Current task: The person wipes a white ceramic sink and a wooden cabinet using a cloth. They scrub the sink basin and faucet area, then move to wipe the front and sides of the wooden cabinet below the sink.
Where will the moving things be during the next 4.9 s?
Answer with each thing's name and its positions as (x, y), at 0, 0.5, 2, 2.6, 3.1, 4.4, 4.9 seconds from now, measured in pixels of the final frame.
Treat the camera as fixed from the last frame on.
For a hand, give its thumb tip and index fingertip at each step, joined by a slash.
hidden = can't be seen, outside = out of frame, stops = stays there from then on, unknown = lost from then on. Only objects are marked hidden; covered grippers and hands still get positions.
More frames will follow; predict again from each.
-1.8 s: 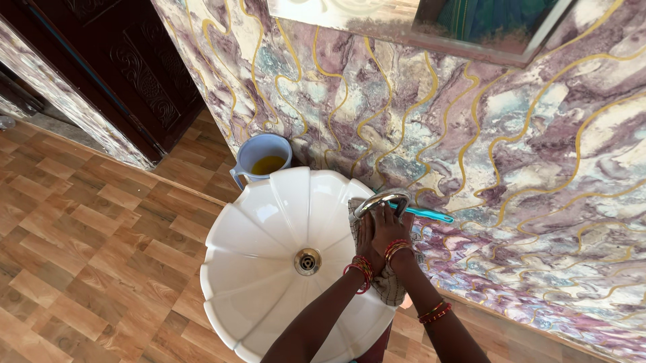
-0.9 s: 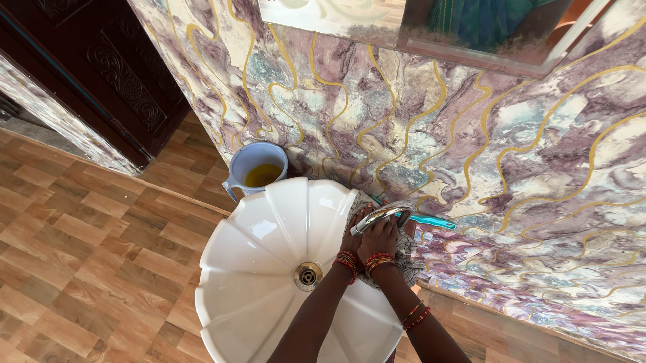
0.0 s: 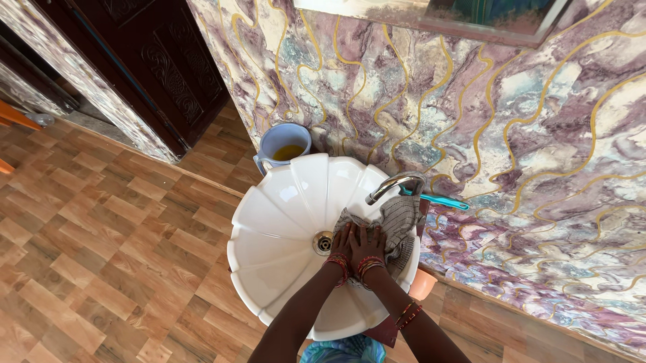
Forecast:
grey checked cloth: (382, 232) (369, 265) (373, 288) (327, 307) (320, 305) (262, 280) (258, 251)
left hand: (364, 264)/(360, 225) (366, 290)/(355, 256) (382, 323)/(390, 296) (324, 346)/(338, 311) (313, 355)/(338, 306) (261, 304)/(254, 280) (248, 254)/(228, 215)
right hand: (347, 260)/(352, 230) (375, 280)/(354, 257) (395, 274)/(378, 253) (388, 278)/(376, 265) (387, 279)/(376, 267) (312, 323)/(298, 282) (313, 325)/(299, 291)

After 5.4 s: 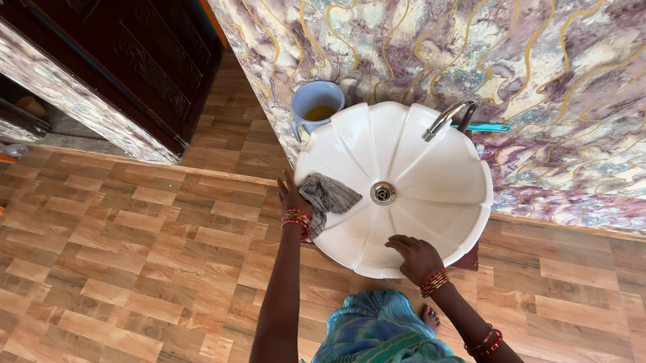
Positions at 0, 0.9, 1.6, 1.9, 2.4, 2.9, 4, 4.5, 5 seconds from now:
grey checked cloth: (323, 200) (335, 216) (352, 215) (370, 221) (398, 222) (441, 203) (424, 216) (393, 240) (346, 242)
left hand: (311, 200)/(280, 167) (336, 240)/(327, 209) (360, 245)/(368, 214) (387, 256)/(392, 230) (423, 258)/(416, 225) (468, 232)/(458, 190) (442, 240)/(429, 235) (406, 255)/(382, 253) (353, 248)/(354, 227)
right hand: (410, 262)/(390, 245) (411, 260)/(393, 248) (410, 264)/(391, 251) (412, 262)/(393, 245) (447, 242)/(430, 210) (476, 212)/(466, 171) (444, 228)/(421, 217) (422, 244)/(408, 223) (399, 253)/(363, 222)

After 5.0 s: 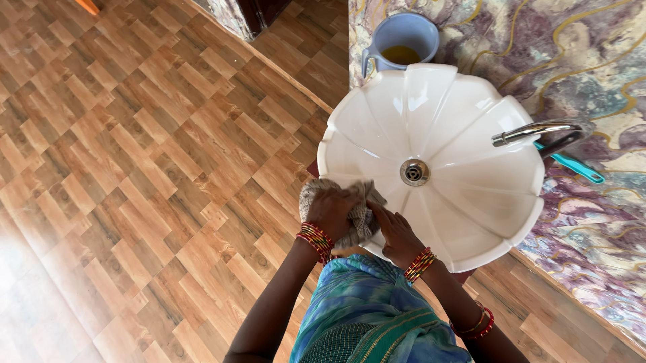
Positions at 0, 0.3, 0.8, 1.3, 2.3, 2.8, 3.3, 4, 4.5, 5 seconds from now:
grey checked cloth: (345, 209) (337, 183) (339, 168) (343, 156) (340, 179) (357, 203) (363, 206) (358, 168) (368, 202) (400, 226)
left hand: (348, 218)/(361, 200) (340, 220)/(341, 187) (338, 181)/(326, 136) (340, 160)/(321, 115) (335, 192)/(340, 183) (375, 221)/(373, 221) (376, 230)/(377, 224) (364, 176)/(360, 176) (371, 226)/(376, 213) (407, 244)/(404, 232)
right hand: (389, 247)/(372, 200) (356, 245)/(346, 197) (347, 209)/(347, 171) (357, 191)/(354, 156) (373, 253)/(364, 219) (416, 262)/(391, 235) (414, 266)/(392, 237) (376, 235)/(368, 203) (385, 259)/(375, 236) (433, 266)/(425, 250)

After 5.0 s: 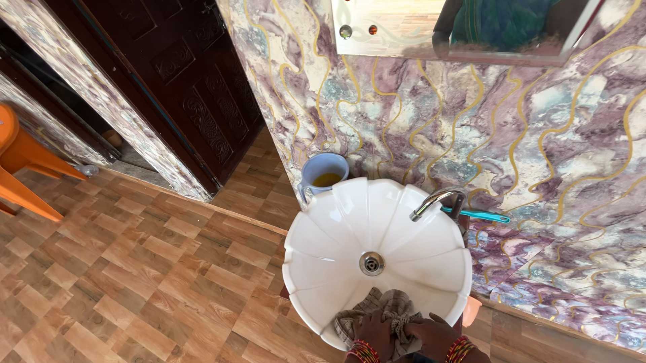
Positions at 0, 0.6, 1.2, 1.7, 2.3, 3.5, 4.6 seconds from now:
grey checked cloth: (380, 320) (423, 310) (428, 272) (418, 263) (414, 289) (405, 290) (395, 268)
left hand: (394, 336)/(389, 326) (445, 333)/(431, 306) (448, 293)/(439, 270) (440, 289)/(432, 264) (423, 326)/(421, 306) (429, 337)/(431, 305) (410, 309)/(412, 269)
right hand: (420, 350)/(408, 336) (465, 335)/(454, 317) (469, 308)/(451, 272) (451, 306)/(448, 273) (450, 351)/(438, 314) (429, 327)/(423, 305) (414, 323)/(408, 292)

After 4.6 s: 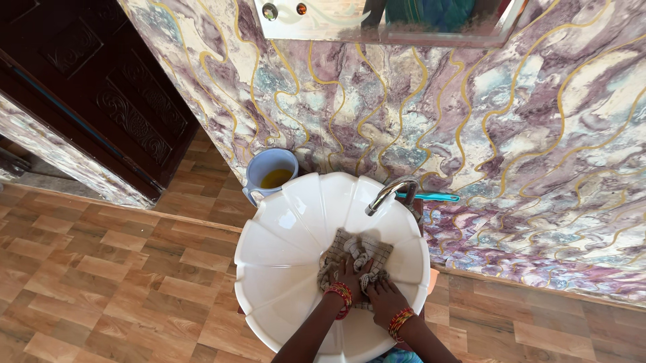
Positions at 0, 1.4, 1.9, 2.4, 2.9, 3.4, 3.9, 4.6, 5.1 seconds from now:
grey checked cloth: (355, 262) (380, 224) (367, 217) (377, 268) (391, 267) (387, 224) (384, 211) (352, 254) (343, 248)
left hand: (374, 301)/(372, 260) (395, 250)/(397, 225) (382, 242)/(385, 217) (401, 309)/(397, 282) (421, 307)/(414, 271) (417, 257)/(402, 223) (396, 240)/(393, 215) (368, 288)/(368, 260) (357, 282)/(352, 253)
right hand: (377, 315)/(370, 285) (393, 270)/(390, 243) (380, 257)/(381, 235) (403, 303)/(397, 277) (418, 294)/(409, 258) (403, 245)/(399, 218) (387, 233)/(391, 206) (367, 294)/(370, 260) (353, 285)/(355, 251)

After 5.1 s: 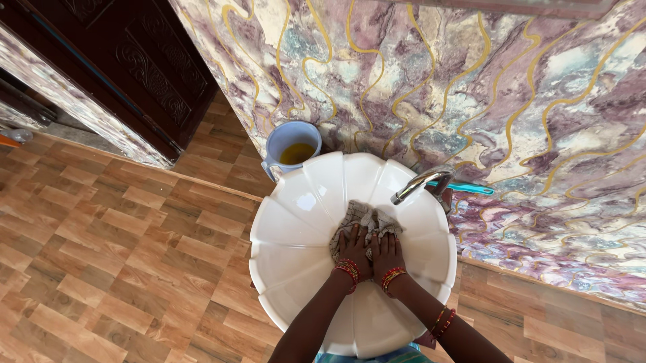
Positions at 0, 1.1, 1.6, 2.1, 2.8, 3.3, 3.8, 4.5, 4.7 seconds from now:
grey checked cloth: (364, 229) (357, 219) (344, 209) (344, 173) (347, 188) (340, 219) (299, 208) (331, 203) (333, 219)
left hand: (377, 265)/(374, 235) (368, 259)/(364, 225) (344, 229)/(351, 208) (349, 208)/(351, 170) (348, 213)/(356, 181) (336, 239)/(346, 217) (296, 226)/(294, 197) (326, 222)/(325, 188) (333, 241)/(329, 206)
right hand: (372, 268)/(377, 234) (364, 256)/(368, 222) (355, 240)/(354, 203) (355, 205)/(358, 173) (362, 222)/(360, 194) (351, 256)/(351, 227) (324, 262)/(307, 227) (341, 271)/(334, 235) (346, 284)/(337, 250)

